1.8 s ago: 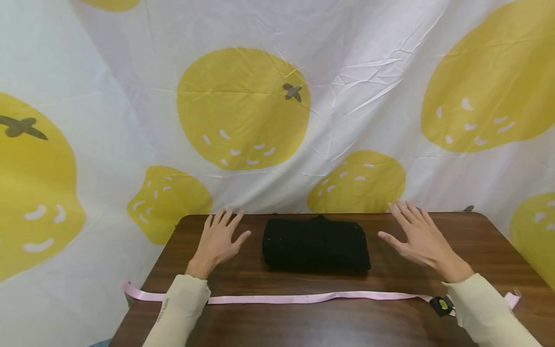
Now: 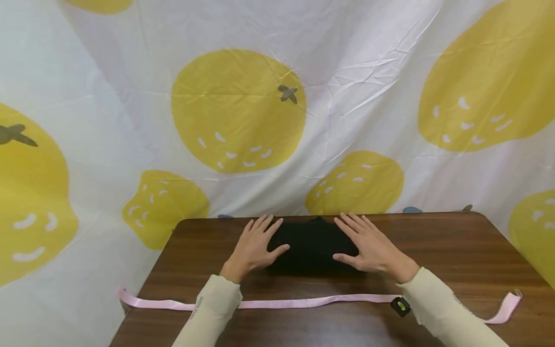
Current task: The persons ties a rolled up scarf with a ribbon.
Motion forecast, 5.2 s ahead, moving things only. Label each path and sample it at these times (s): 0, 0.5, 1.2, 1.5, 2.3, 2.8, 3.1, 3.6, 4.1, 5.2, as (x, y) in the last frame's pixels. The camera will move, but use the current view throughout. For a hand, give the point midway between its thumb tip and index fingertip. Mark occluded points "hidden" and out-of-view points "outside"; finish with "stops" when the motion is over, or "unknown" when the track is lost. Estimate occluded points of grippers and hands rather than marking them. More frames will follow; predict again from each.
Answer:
black rolled-up scarf: (314, 247) (314, 247) (314, 247) (314, 247) (314, 244) (314, 243) (314, 242) (315, 241) (314, 232) (317, 229)
left hand: (288, 229) (299, 233) (301, 244) (299, 245) (297, 238) (297, 236) (297, 237) (297, 236) (294, 228) (292, 221)
right hand: (334, 234) (327, 241) (329, 249) (330, 250) (333, 243) (334, 238) (334, 237) (335, 236) (338, 230) (338, 228)

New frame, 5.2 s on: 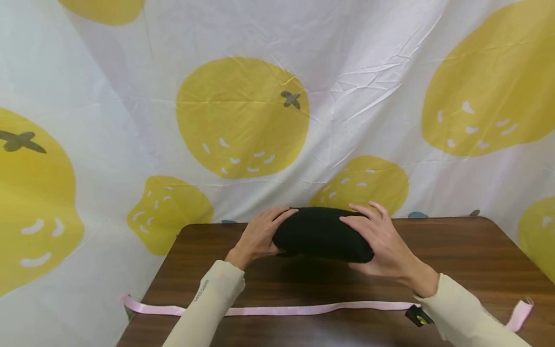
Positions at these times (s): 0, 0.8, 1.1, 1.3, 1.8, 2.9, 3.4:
black rolled-up scarf: (321, 234) (323, 247) (324, 256) (328, 261) (329, 277) (330, 294) (328, 294)
left hand: (295, 226) (305, 229) (312, 235) (318, 238) (320, 250) (318, 266) (318, 270)
right hand: (342, 233) (338, 261) (327, 277) (323, 287) (319, 294) (307, 331) (307, 338)

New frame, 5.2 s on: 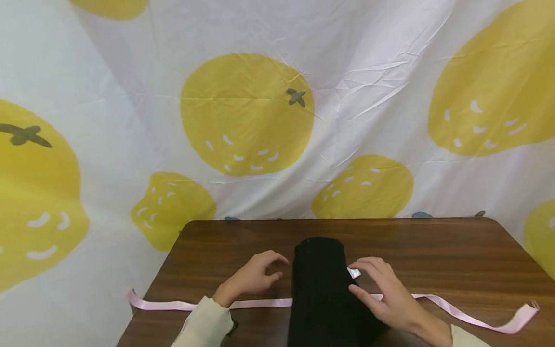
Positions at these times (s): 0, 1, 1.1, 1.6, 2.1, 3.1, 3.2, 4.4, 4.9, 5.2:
left hand: (288, 264) (280, 274) (281, 276) (283, 282) (283, 286) (282, 291) (281, 292) (279, 287) (277, 287) (274, 284)
right hand: (347, 272) (366, 268) (366, 269) (367, 276) (368, 280) (369, 290) (371, 292) (375, 291) stops

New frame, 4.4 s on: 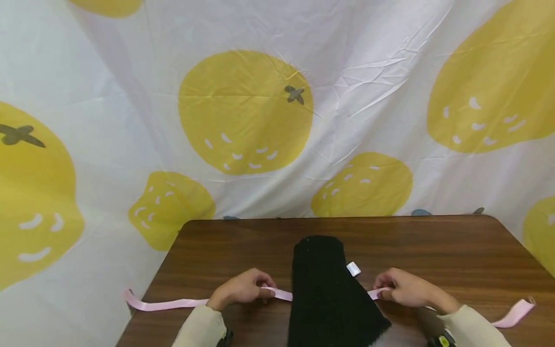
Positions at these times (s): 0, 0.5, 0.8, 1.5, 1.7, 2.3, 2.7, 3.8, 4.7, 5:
pink satin ribbon: (284, 295) (285, 294) (284, 293) (284, 285) (285, 283) (290, 276) (294, 273) (300, 274) (303, 263) (306, 264)
left hand: (279, 286) (277, 286) (273, 283) (274, 270) (277, 268) (289, 261) (296, 260) (305, 260) (312, 261) (317, 262)
right hand: (375, 289) (380, 292) (379, 289) (370, 282) (369, 281) (361, 270) (360, 267) (346, 268) (335, 265) (332, 264)

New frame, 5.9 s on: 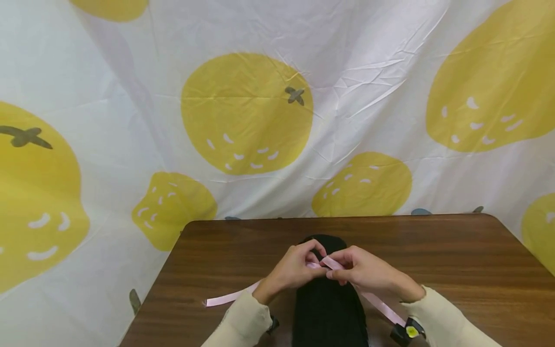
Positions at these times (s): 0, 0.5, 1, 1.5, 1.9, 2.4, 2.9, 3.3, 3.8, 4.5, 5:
left hand: (327, 259) (327, 254) (322, 249) (319, 249) (313, 248) (313, 246) (311, 245) (303, 242) (295, 238) (286, 237) (277, 236)
right hand: (326, 269) (324, 269) (320, 266) (321, 265) (324, 261) (323, 258) (327, 261) (329, 255) (334, 247) (347, 236) (357, 231)

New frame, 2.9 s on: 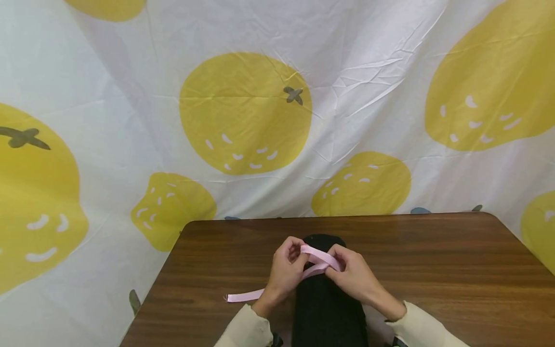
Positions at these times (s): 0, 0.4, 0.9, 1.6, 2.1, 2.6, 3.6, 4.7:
left hand: (310, 244) (303, 241) (294, 238) (285, 237) (276, 235) (268, 238) (249, 243) (242, 246)
right hand: (326, 261) (328, 254) (334, 247) (346, 236) (357, 231) (368, 230) (395, 231) (422, 242)

